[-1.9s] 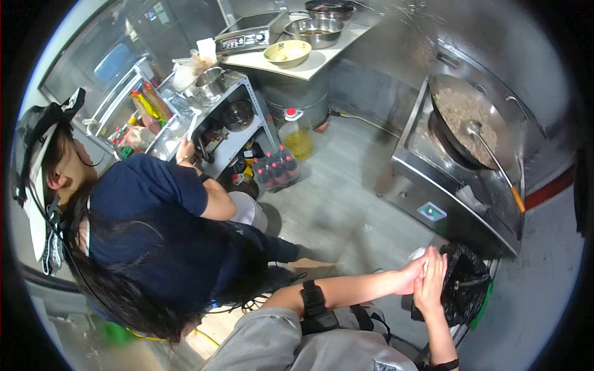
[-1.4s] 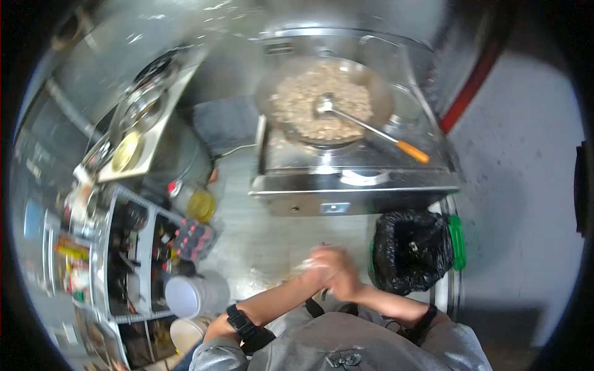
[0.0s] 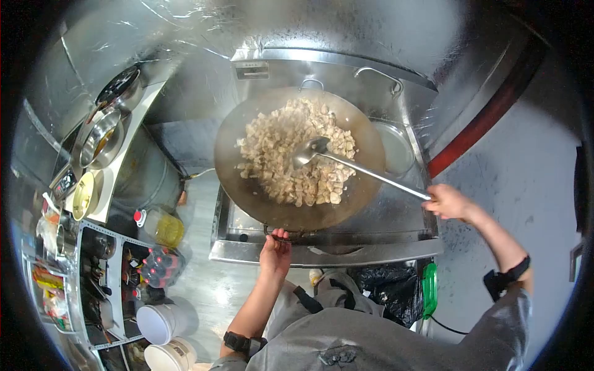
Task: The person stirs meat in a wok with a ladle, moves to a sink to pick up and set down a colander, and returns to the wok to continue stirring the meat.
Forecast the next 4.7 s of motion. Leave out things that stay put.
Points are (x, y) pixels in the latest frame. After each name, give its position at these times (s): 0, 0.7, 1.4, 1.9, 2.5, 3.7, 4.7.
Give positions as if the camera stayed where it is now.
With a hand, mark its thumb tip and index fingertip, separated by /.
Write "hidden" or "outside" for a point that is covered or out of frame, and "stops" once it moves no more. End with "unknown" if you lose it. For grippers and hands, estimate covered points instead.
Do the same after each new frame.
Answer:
steel ladle with orange handle: (369, 173) (352, 185) (366, 132) (324, 175) (301, 133) (407, 186) (322, 150)
right hand: (425, 206)/(433, 205) (377, 205)/(394, 214) (380, 151)/(386, 168) (330, 198)/(343, 211) (312, 150)/(321, 154) (449, 204)/(465, 205) (323, 160)/(326, 173)

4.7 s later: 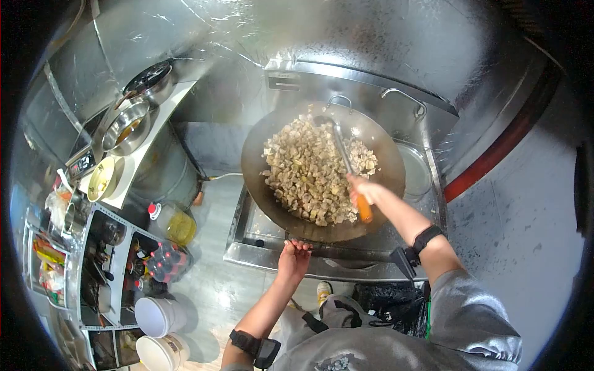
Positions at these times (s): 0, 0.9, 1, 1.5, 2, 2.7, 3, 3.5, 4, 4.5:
steel ladle with orange handle: (347, 165) (398, 265) (379, 248) (375, 197) (371, 239) (356, 168) (329, 156) (387, 205) (341, 159) (393, 202)
right hand: (349, 175)/(351, 187) (427, 293)/(441, 305) (400, 275)/(418, 287) (390, 223)/(402, 228) (399, 259)/(411, 269) (375, 190)/(387, 199) (341, 171)/(350, 178) (417, 227)/(429, 237) (345, 171)/(350, 183) (420, 232)/(430, 249)

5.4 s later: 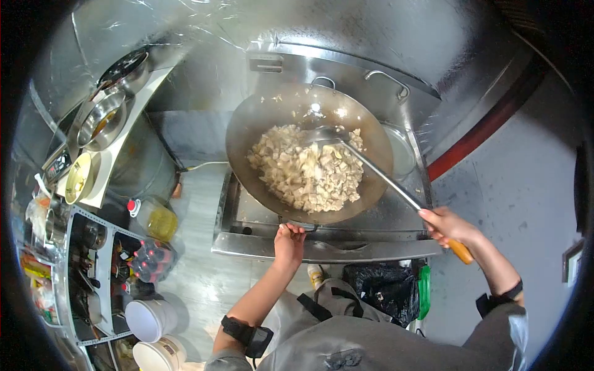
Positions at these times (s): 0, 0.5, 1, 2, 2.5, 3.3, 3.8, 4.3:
steel ladle with orange handle: (390, 182) (438, 210) (373, 161) (395, 190) (367, 206) (318, 131) (370, 165) (344, 124)
right hand: (422, 211)/(436, 229) (469, 227)/(488, 237) (394, 179)/(403, 191) (426, 219)/(438, 234) (391, 220)/(411, 232) (340, 142)/(355, 153) (402, 179)/(414, 178) (354, 133)/(365, 145)

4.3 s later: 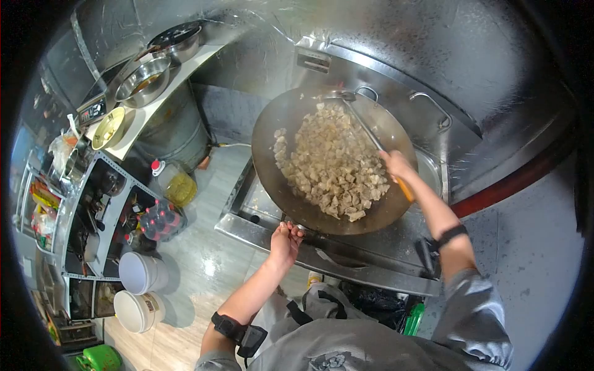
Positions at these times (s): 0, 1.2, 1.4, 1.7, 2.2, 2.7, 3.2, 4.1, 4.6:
large metal wok: hidden (330, 160) (331, 160) (331, 165) (318, 173) (329, 163) (334, 157) (343, 159) (339, 160)
steel ladle with orange handle: (372, 139) (401, 229) (370, 202) (409, 197) (376, 162) (375, 214) (455, 226) (344, 138) (394, 205)
right hand: (380, 151)/(389, 166) (421, 248)/(440, 266) (382, 218)/(395, 234) (424, 222)/(430, 237) (386, 167)/(385, 182) (392, 253)/(398, 254) (488, 259)/(494, 253) (357, 159)/(363, 162) (413, 235)/(424, 237)

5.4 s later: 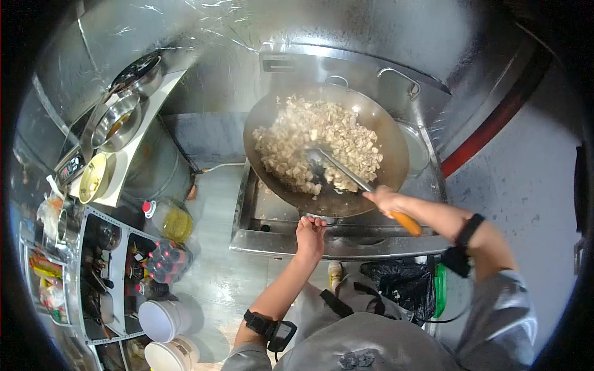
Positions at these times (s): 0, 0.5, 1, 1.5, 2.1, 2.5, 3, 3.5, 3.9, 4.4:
large metal wok: (326, 150) (334, 148) (338, 144) (333, 146) (336, 143) (337, 144) (337, 142) (341, 143) stops
steel ladle with orange handle: (358, 182) (403, 140) (353, 155) (400, 167) (364, 160) (418, 157) (442, 172) (394, 165) (380, 132) (399, 181)
right hand: (365, 196)/(377, 205) (409, 149)/(416, 163) (353, 165)/(356, 174) (419, 192)/(424, 194) (379, 175)/(386, 179) (449, 177)/(457, 177) (465, 182)/(475, 179) (404, 183)/(412, 187) (381, 136)/(381, 147) (410, 205)/(417, 208)

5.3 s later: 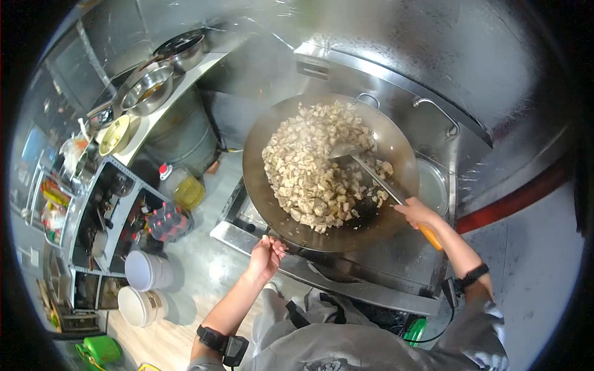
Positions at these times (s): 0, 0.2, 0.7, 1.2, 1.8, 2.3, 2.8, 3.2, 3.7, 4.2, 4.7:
steel ladle with orange handle: (386, 187) (397, 177) (348, 182) (419, 206) (394, 255) (373, 212) (365, 170) (357, 229) (423, 247) (387, 232) (390, 243)
right hand: (397, 207)/(405, 213) (418, 203)/(425, 208) (370, 200)/(382, 200) (447, 228)/(462, 229) (416, 281)/(434, 294) (383, 233)/(394, 249) (362, 176)/(361, 189) (358, 258)/(364, 258) (443, 302)/(451, 295) (406, 253)/(422, 257) (398, 276)/(396, 268)

